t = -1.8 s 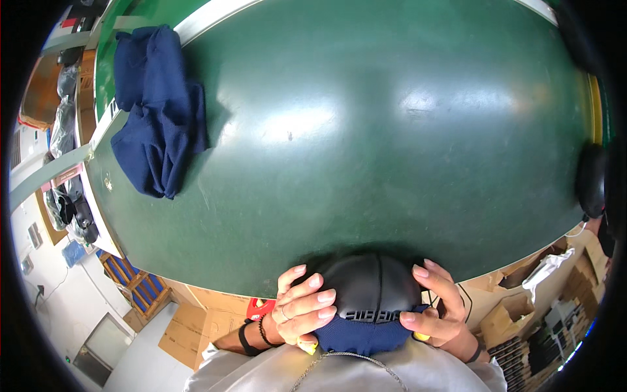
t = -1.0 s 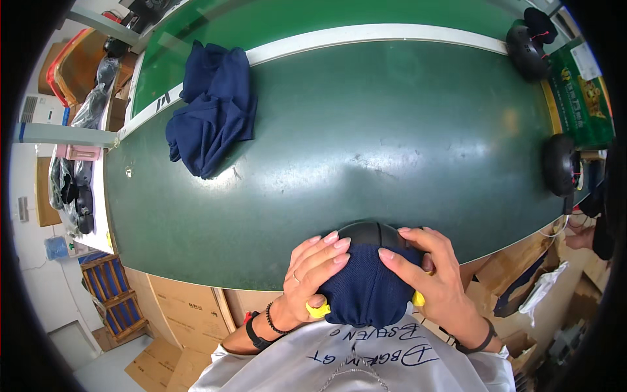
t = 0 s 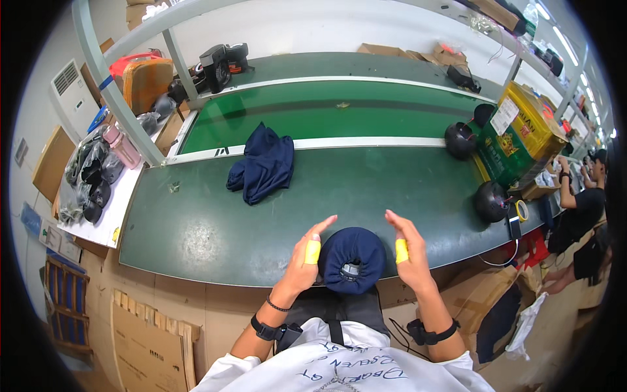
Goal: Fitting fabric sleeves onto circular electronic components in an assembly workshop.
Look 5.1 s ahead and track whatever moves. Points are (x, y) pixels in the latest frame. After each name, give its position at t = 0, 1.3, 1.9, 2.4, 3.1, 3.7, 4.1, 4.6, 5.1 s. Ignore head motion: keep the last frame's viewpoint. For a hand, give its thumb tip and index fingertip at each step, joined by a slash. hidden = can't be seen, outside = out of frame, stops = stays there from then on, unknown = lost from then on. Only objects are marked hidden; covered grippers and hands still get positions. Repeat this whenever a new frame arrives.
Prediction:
black round plastic housing: (351, 269) (355, 260) (356, 257) (356, 256) (359, 258) (359, 230) (359, 114) (389, 95) (389, 95)
navy fabric sleeve: (353, 250) (355, 284) (354, 232) (355, 236) (357, 230) (357, 259) (366, 129) (387, 111) (387, 111)
black round plastic housing: (491, 202) (491, 202) (491, 202) (491, 202) (491, 202) (491, 202) (489, 199) (459, 207) (354, 247)
left hand: (318, 233)/(337, 221) (324, 232)/(348, 229) (337, 257)/(340, 234) (340, 251)/(346, 228) (335, 254)/(327, 233) (338, 233)/(328, 208) (345, 115)/(340, 103) (395, 151)/(384, 128) (334, 220)/(337, 204)
right hand: (392, 244)/(379, 218) (383, 232)/(359, 228) (373, 256)/(369, 233) (365, 245)/(362, 226) (375, 264)/(389, 237) (366, 234)/(386, 214) (470, 202)/(493, 193) (469, 219)/(470, 216) (366, 270)/(390, 234)

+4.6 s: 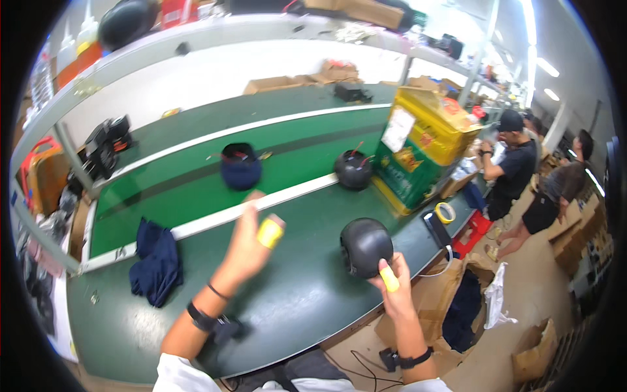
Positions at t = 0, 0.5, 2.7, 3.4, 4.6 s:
black round plastic housing: (366, 247) (261, 329) hidden (259, 343) (259, 343)
navy fabric sleeve: hidden hidden (262, 334) (265, 331) (265, 389)
left hand: (272, 219)/(255, 194) (228, 315)/(227, 296) (241, 337)/(233, 317) (221, 326)/(231, 309) (230, 381)/(239, 355)
right hand: (379, 263)/(380, 255) (281, 348)/(291, 310) (278, 338)/(277, 324) (295, 332)/(296, 319) outside

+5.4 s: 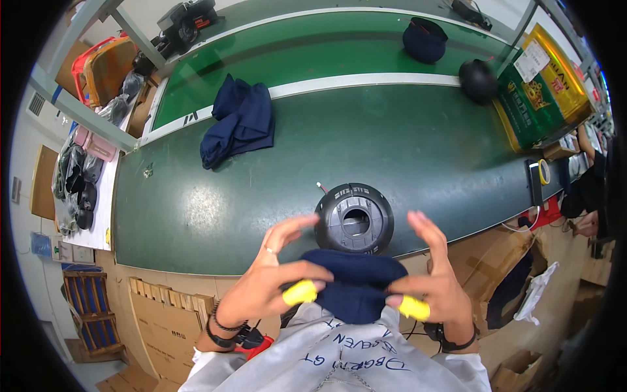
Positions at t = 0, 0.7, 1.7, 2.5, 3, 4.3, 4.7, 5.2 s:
navy fabric sleeve: (353, 282) (350, 311) (353, 306) (352, 305) (348, 312) (354, 304) (355, 295) (355, 285)
left hand: (322, 292)/(329, 281) (316, 330)/(327, 317) (307, 304)/(323, 289) (302, 317)/(312, 294) (280, 310)/(304, 296) (313, 305)/(320, 291) (321, 295)/(319, 280) (320, 279)/(311, 267)
right hand: (386, 299)/(392, 287) (390, 328)/(382, 321) (392, 298)/(387, 285) (378, 304)/(384, 293) (373, 313)/(376, 304) (393, 297)/(387, 283) (392, 289)/(392, 275) (390, 281)/(400, 268)

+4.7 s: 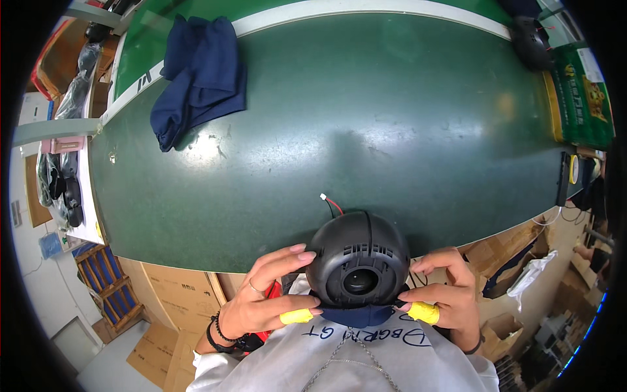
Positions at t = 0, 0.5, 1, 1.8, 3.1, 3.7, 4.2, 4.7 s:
black round plastic housing: (359, 261) (361, 250) (365, 232) (363, 227) (366, 218) stops
navy fabric sleeve: (357, 316) (358, 305) (362, 290) (360, 283) (363, 277) (363, 272) (359, 269) (361, 275)
left hand: (319, 310)/(316, 298) (318, 292)/(307, 279) (312, 263)/(300, 252) (305, 256)/(297, 248) (333, 258)/(318, 246) (330, 239)/(320, 231) (328, 232)/(319, 224) (312, 294)/(343, 256)
right hand: (399, 307)/(402, 296) (398, 298)/(412, 284) (400, 277)/(423, 262) (396, 267)/(416, 252) (396, 259)/(415, 246) (398, 252)/(415, 245) (398, 248)/(413, 242) (413, 248)/(376, 258)

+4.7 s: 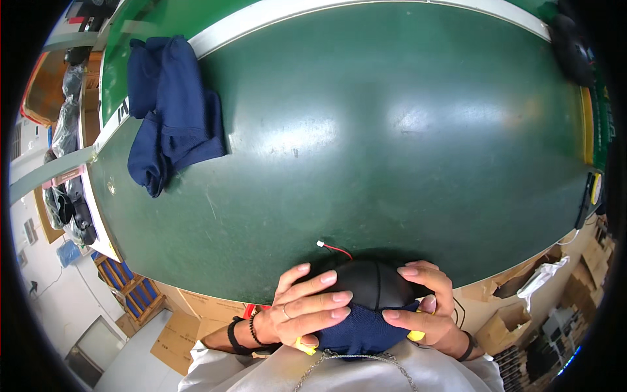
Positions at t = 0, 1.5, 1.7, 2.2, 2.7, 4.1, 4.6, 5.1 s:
black round plastic housing: (372, 286) (349, 344) (354, 340) (354, 326) (355, 331) (357, 322) (359, 320) (367, 301)
navy fabric sleeve: (361, 331) (352, 317) (353, 309) (354, 289) (355, 298) (358, 339) (358, 337) (370, 261)
left hand: (311, 351)/(345, 310) (269, 344)/(323, 259) (268, 340)/(329, 267) (283, 316)/(343, 261) (302, 332)/(346, 278) (328, 325)/(347, 284) (331, 322)/(344, 292) (297, 329)/(289, 311)
right hand: (418, 301)/(378, 313) (400, 366)/(410, 269) (402, 368)/(390, 270) (411, 341)/(380, 266) (397, 339)/(377, 273) (380, 335)/(383, 288) (381, 325)/(390, 280) (374, 330)/(418, 314)

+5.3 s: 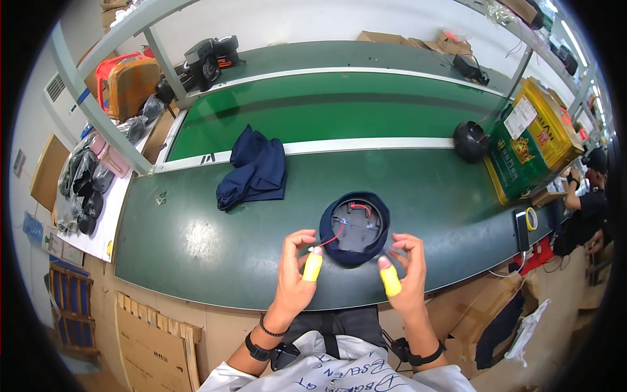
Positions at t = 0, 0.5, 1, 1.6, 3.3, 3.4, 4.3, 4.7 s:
black round plastic housing: (355, 226) (354, 215) (350, 104) (377, 94) stops
navy fabric sleeve: (354, 255) (352, 244) (353, 121) (374, 111) stops
black round plastic housing: (471, 141) (471, 141) (469, 138) (369, 227) (355, 292) stops
navy fabric sleeve: hidden hidden hidden hidden (382, 241) (383, 244) (355, 259) (330, 261)
left hand: (316, 249)/(314, 238) (337, 217)/(329, 188) (341, 107)/(328, 97) (364, 215)/(362, 188) (354, 273)/(347, 230) (358, 281)/(354, 238) (308, 254)/(314, 239) (310, 265)/(316, 240)
right hand: (375, 262)/(395, 245) (375, 212)/(388, 210) (457, 150)/(474, 140) (390, 251)/(403, 231) (380, 254)/(390, 249) (377, 258)/(387, 254) (377, 268)/(376, 255) (375, 285)/(353, 278)

